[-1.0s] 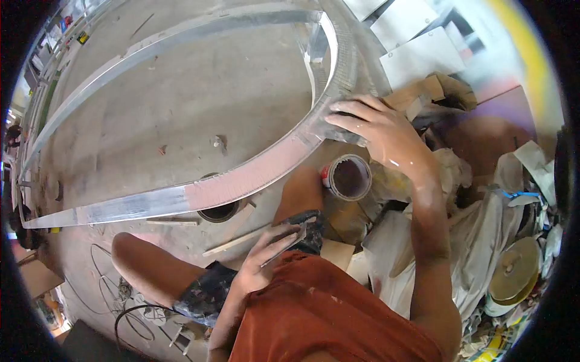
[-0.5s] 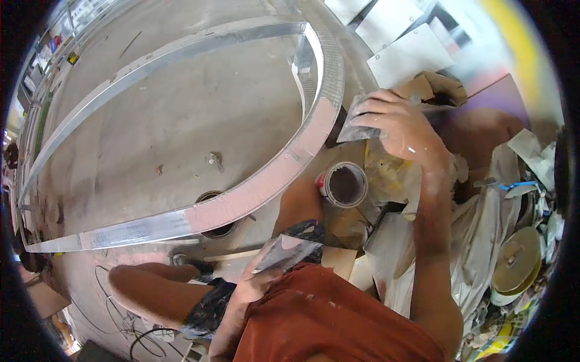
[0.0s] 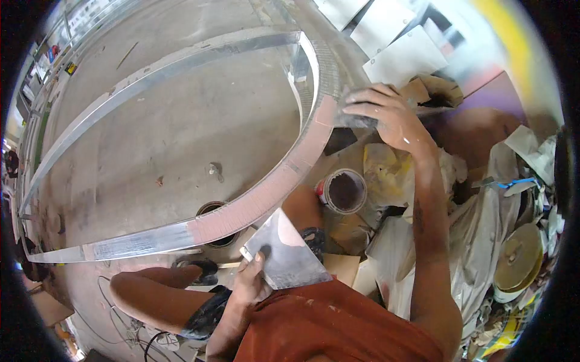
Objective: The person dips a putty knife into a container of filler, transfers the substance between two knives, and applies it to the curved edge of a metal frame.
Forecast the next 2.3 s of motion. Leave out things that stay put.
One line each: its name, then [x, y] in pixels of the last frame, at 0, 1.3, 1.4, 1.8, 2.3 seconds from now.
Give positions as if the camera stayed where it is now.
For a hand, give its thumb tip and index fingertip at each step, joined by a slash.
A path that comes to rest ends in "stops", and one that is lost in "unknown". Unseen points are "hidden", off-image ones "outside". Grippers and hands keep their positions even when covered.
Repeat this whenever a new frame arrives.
wide metal putty knife with pink filler blob: [285, 253] [355, 258] [338, 245] [346, 242] [356, 226]
dark-gripped metal putty knife: [354, 115] hidden hidden [385, 217] [381, 240]
left hand: [258, 251]/[268, 234] [339, 236]/[345, 224] [324, 225]/[334, 215] [325, 226]/[332, 221] [346, 243]/[345, 224]
right hand: [378, 117]/[348, 108] [374, 214]/[375, 199] [386, 225]/[376, 214] [401, 209]/[386, 202] [399, 240]/[394, 227]

